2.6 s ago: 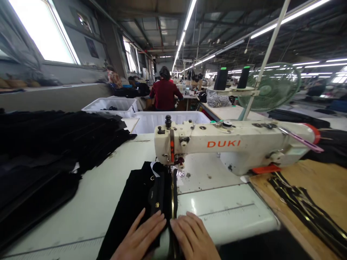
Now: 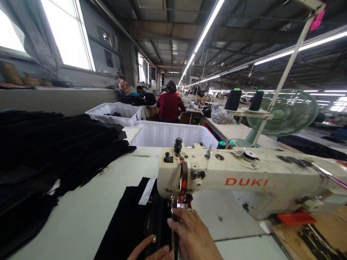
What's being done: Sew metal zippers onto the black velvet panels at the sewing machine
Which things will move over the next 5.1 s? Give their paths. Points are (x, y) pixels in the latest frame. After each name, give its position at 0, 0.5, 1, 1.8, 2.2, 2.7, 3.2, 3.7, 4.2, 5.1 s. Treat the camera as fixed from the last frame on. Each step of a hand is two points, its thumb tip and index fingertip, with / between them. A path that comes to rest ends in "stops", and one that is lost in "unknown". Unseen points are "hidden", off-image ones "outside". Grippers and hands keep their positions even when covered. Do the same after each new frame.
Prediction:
black velvet panel with leather trim and label: hidden (132, 230) (130, 238) (131, 240) (130, 236) (136, 216) (137, 203) (140, 193) (140, 189) (145, 192)
gold metal zipper on black tape: (173, 235) (174, 231) (175, 243) (171, 252) (172, 243) (173, 233) (172, 223) (173, 217) (174, 213) (176, 211)
right hand: (182, 230)/(168, 221) (182, 211)/(178, 207) (182, 206)/(178, 204) (182, 209)/(178, 207) (183, 200)/(181, 195) (183, 228)/(170, 214) (183, 237)/(173, 240) (184, 236)/(168, 226) (185, 231)/(169, 218) (188, 231)/(170, 219)

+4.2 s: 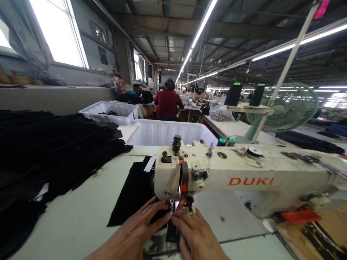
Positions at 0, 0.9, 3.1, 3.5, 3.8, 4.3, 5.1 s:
black velvet panel with leather trim and label: (137, 191) (143, 195) (213, 242) (214, 242) (212, 237) (209, 229) (210, 229)
gold metal zipper on black tape: (173, 217) (176, 214) (173, 244) (174, 244) (173, 241) (173, 238) (173, 237)
plain black velvet panel: hidden hidden (116, 240) (131, 246) (132, 239) (133, 235) (132, 233)
left hand: outside/(172, 215) (151, 211)/(159, 191) outside outside/(168, 244) outside/(172, 228) outside/(171, 223) outside/(175, 226)
right hand: (186, 236)/(168, 222) (189, 235)/(169, 223) outside/(163, 248) outside/(169, 247) outside/(171, 237) (182, 247)/(170, 220) (175, 253)/(172, 227)

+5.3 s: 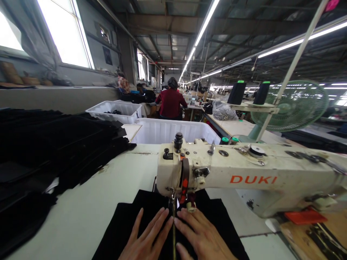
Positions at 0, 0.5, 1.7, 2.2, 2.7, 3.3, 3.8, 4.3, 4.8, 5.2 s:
black velvet panel with leather trim and label: (210, 225) (209, 224) (208, 222) outside outside outside outside outside stops
gold metal zipper on black tape: (175, 231) (175, 230) (175, 230) (176, 252) (178, 257) (177, 249) (181, 250) (175, 257) outside outside
plain black velvet panel: (136, 227) (135, 226) (135, 223) outside outside outside outside outside outside outside
left hand: (166, 248)/(174, 221) (169, 246)/(173, 221) (168, 242)/(174, 210) outside outside outside outside outside outside outside
right hand: (178, 243)/(174, 221) (177, 242)/(174, 220) (182, 227)/(175, 209) outside outside outside outside outside outside outside

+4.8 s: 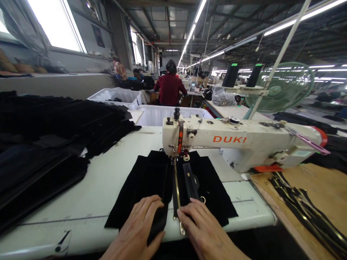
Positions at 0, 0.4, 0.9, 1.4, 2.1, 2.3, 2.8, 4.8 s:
black velvet panel with leather trim and label: (205, 190) (205, 191) (205, 192) (204, 192) (204, 193) (204, 193) (203, 192) (199, 170)
gold metal zipper on black tape: (177, 191) (177, 188) (177, 188) (177, 188) (176, 188) (176, 188) (176, 187) (174, 168)
plain black velvet panel: (143, 192) (143, 192) (146, 193) (146, 194) (145, 193) (145, 193) (145, 193) (147, 166)
left hand: (154, 229)/(163, 206) (157, 222)/(168, 211) (155, 232)/(175, 218) (156, 227)/(175, 216) (152, 230)/(175, 217) (153, 232)/(177, 214) (155, 228)/(176, 215) (163, 185)/(173, 180)
right hand: (193, 226)/(176, 215) (182, 218)/(175, 220) (183, 220)/(179, 217) (184, 221)/(174, 210) (184, 219)/(178, 205) (183, 220)/(174, 211) (181, 215)/(174, 212) (177, 178)/(171, 178)

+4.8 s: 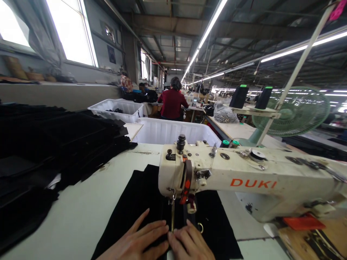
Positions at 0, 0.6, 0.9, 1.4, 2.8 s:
black velvet panel with leather trim and label: (209, 222) (207, 210) (207, 209) (207, 209) (207, 205)
gold metal zipper on black tape: (173, 215) (173, 209) stops
plain black velvet panel: (136, 213) (139, 200) (138, 199) (139, 197) (138, 194)
left hand: (155, 252)/(170, 243) (157, 229)/(177, 218) (158, 222)/(170, 215) (155, 232)/(175, 215) (155, 222)/(176, 216)
right hand: (176, 236)/(168, 233) (177, 218)/(170, 214) (177, 218)/(172, 215) (177, 220)/(173, 211) (179, 214)/(172, 208)

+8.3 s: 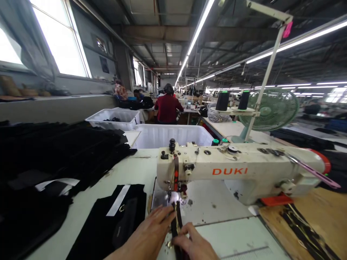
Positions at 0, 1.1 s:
black velvet panel with leather trim and label: (113, 224) (142, 227)
left hand: (163, 229)/(178, 214) (163, 231)/(170, 209)
right hand: (184, 240)/(177, 240) (178, 229)/(171, 220)

